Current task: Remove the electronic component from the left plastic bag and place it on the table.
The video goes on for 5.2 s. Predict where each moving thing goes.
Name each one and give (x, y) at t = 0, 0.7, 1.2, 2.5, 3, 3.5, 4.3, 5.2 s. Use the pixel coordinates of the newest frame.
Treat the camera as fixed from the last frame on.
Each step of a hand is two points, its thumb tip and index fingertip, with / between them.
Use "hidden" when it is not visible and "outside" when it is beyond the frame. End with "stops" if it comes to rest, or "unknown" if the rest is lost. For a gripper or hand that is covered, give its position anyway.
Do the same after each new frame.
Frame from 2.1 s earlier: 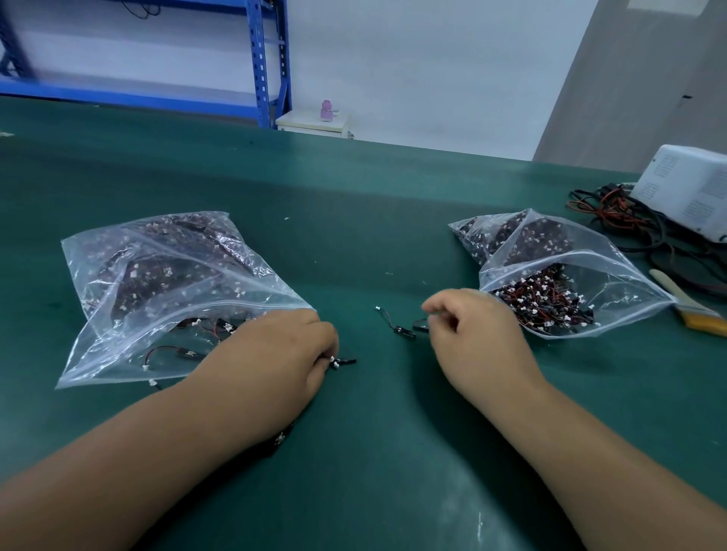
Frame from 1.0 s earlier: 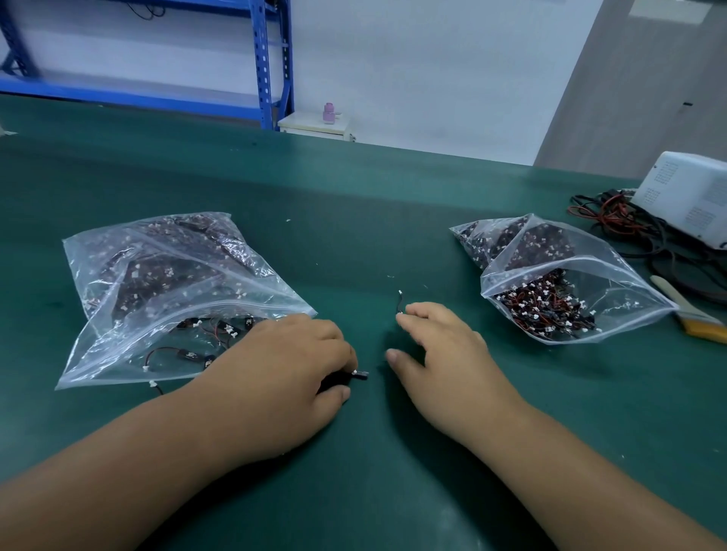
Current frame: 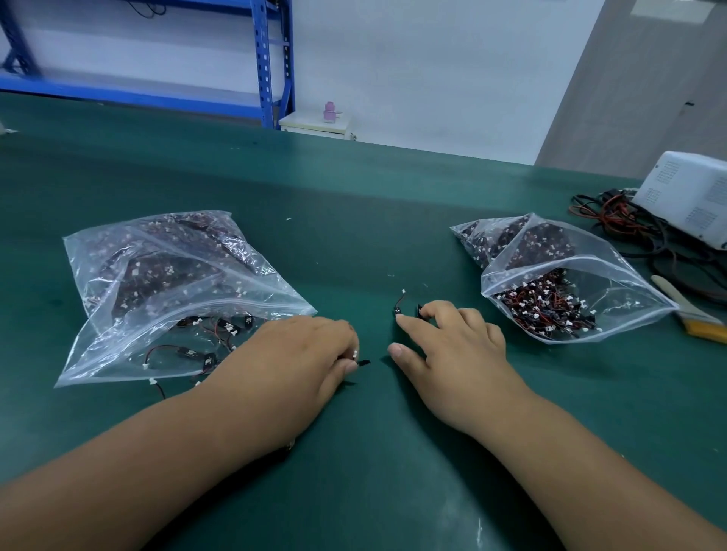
bunch of small wired components: (353, 361) (342, 361) (351, 388) (332, 389) (344, 385) (352, 392) (346, 382) (303, 384)
small black wired component: (398, 311) (364, 330) stops
small black wired component: hidden (380, 375) (421, 334) (401, 325) (407, 326) (406, 326) (388, 322) (387, 321)
left hand: (355, 357)/(348, 361) (362, 366)/(368, 352) (362, 367)/(355, 363) (338, 383)/(334, 373) (358, 382)/(351, 375) (358, 378)/(351, 379) (336, 362)/(356, 367) (324, 386)/(326, 361)
right hand: (390, 343)/(396, 317) (387, 364)/(388, 373) (428, 322)/(425, 314) (409, 310)/(414, 321) (410, 346)/(408, 347) (401, 344)/(409, 346) (391, 343)/(385, 316) (441, 317)/(459, 347)

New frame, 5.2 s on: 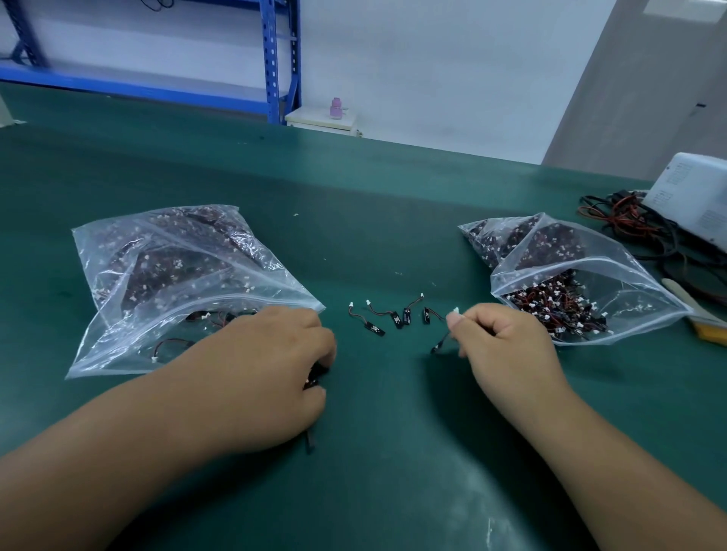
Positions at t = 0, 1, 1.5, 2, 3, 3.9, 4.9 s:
bunch of small wired components: (312, 381) (334, 384) (332, 384) (331, 377) (360, 373) (366, 361) (375, 354)
small black wired component: (438, 344) (423, 336) (413, 331) stops
small black wired component: hidden hidden (406, 371) (445, 353) (442, 338) hidden hidden
left hand: (333, 383)/(335, 358) (359, 336)/(369, 319) (353, 339)/(358, 329) (351, 374)/(342, 372) (367, 382)/(370, 371) (347, 349)/(368, 346) (366, 369)/(382, 346)
right hand: (451, 317)/(469, 347) (368, 369)/(364, 361) (409, 354)/(410, 359) (453, 351)/(446, 348) (353, 390)/(380, 394) (398, 350)/(410, 371) (406, 352)/(413, 367)

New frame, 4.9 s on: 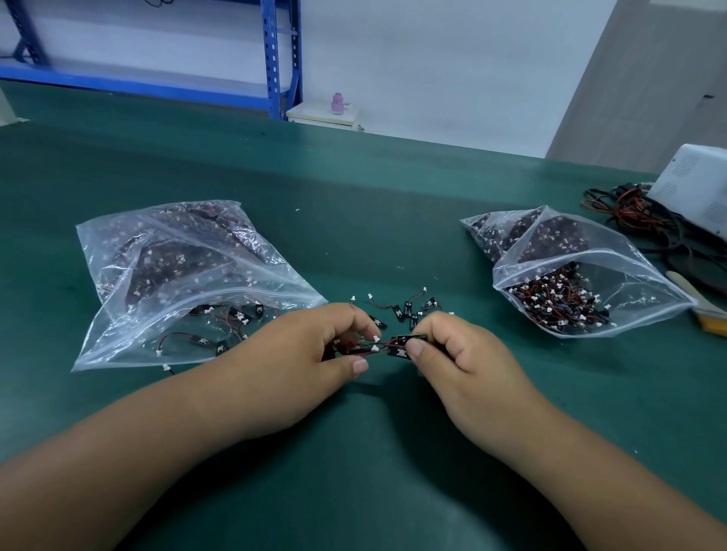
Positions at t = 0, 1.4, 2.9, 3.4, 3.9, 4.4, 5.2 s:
bunch of small wired components: (377, 347) (332, 329) (326, 330) (326, 332) (338, 341) (366, 375) (330, 356)
small black wired component: hidden (440, 312) (433, 386) stops
small black wired component: hidden hidden (443, 351) (444, 372) stops
left hand: (368, 361)/(384, 338) (335, 326)/(344, 321) (326, 323)/(334, 331) (326, 326)/(332, 332) (354, 341)/(357, 341) (384, 383)/(387, 370) (341, 351)/(332, 353)
right hand: (408, 344)/(414, 359) (450, 318)/(466, 347) (462, 364)/(438, 366) (480, 338)/(461, 339) (455, 322)/(456, 337) (384, 369)/(397, 383) (462, 315)/(441, 313)

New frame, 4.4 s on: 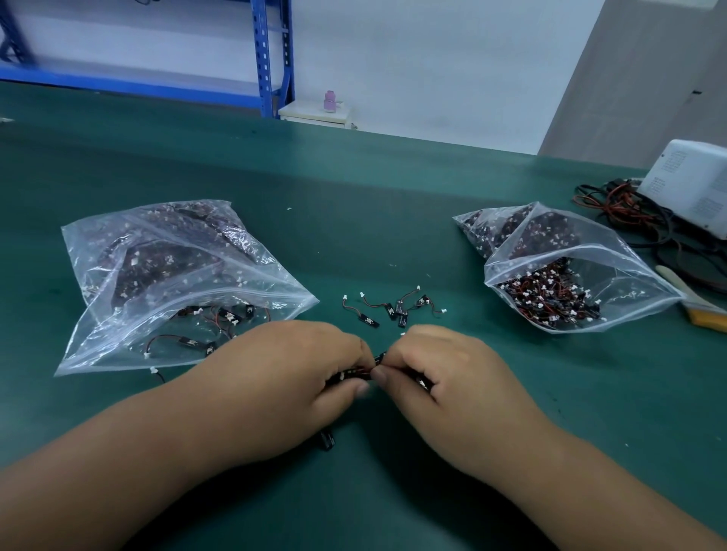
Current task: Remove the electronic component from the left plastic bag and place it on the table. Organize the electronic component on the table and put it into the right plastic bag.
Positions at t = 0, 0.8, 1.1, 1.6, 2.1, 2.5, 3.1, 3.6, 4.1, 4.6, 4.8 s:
bunch of small wired components: (357, 374) (320, 356) (313, 347) (306, 347) (321, 351) (330, 351) (331, 352) (328, 351) (339, 347) (341, 353) (346, 349)
small black wired component: (367, 319) (367, 319) (367, 319) (349, 299) hidden hidden hidden hidden hidden hidden hidden
left hand: (374, 382)/(377, 369) (331, 351)/(323, 353) (316, 338)/(307, 340) (307, 339)/(297, 340) (330, 347)/(329, 346) (343, 352)/(347, 344) (344, 354)/(352, 337) (346, 355)/(345, 348) (350, 348)/(362, 342) (354, 360)/(354, 359) (358, 367)/(361, 347)
right hand: (374, 368)/(389, 382) (453, 312)/(433, 311) (389, 385)/(400, 290) (359, 299)/(378, 304) (431, 333)/(440, 336) (552, 281)/(549, 299) (535, 264)/(544, 286) (396, 301)/(403, 308) (568, 268)/(567, 278) (349, 350)/(368, 354) (358, 351)/(376, 364)

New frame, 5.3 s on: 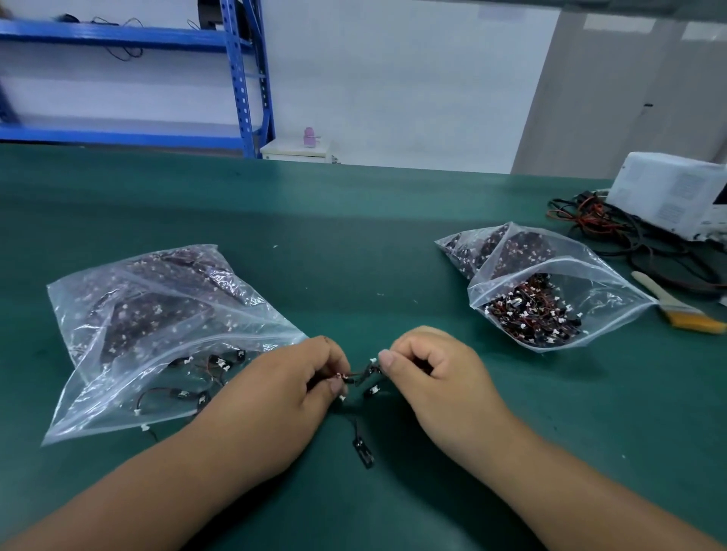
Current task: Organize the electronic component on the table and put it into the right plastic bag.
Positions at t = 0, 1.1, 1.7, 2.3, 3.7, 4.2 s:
bunch of small wired components: (350, 378) (351, 388) (333, 378) (332, 370) hidden hidden
small black wired component: hidden hidden (379, 361) (407, 342) (392, 392) (395, 398)
small black wired component: hidden hidden (355, 405) (359, 387) (363, 390) hidden
left hand: (341, 380)/(346, 372) (355, 401)/(365, 381) (341, 382)/(341, 377) (340, 369)/(337, 371) (323, 380)/(351, 350) (328, 380)/(309, 385)
right hand: (380, 353)/(396, 379) (369, 369)/(379, 382) (408, 333)/(409, 351) (418, 316)/(415, 324) (393, 343)/(393, 353) (384, 357)/(375, 354)

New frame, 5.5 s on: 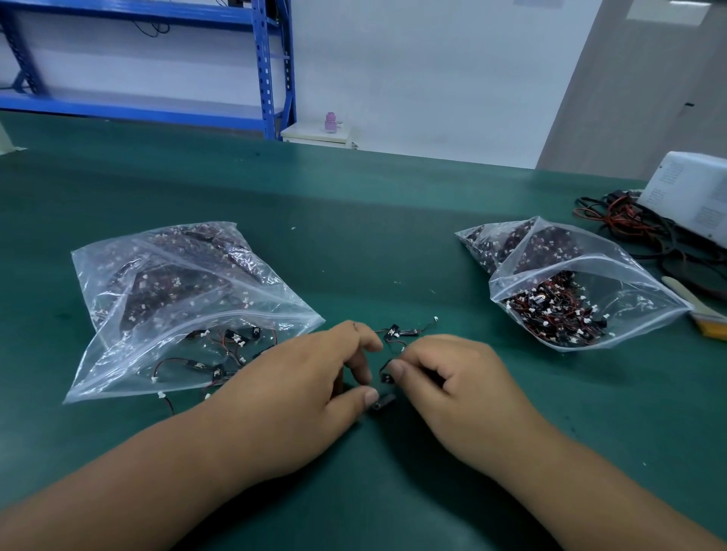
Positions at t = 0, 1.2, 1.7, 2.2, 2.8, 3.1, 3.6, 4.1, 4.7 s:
small black wired component: (383, 401) (383, 401) (383, 401) (300, 410) (356, 406) (367, 400) (395, 387) hidden hidden
small cluster of wired components: hidden hidden hidden (282, 376) (282, 384) (301, 395) (345, 406) (365, 401) (364, 395)
right hand: (392, 362)/(405, 383) (435, 358)/(416, 341) (294, 508)/(281, 448) (298, 475)/(288, 429) (380, 411)/(356, 410) (368, 398)/(361, 402) (383, 385)/(381, 388) (369, 419)/(370, 407) (394, 373)/(397, 381)

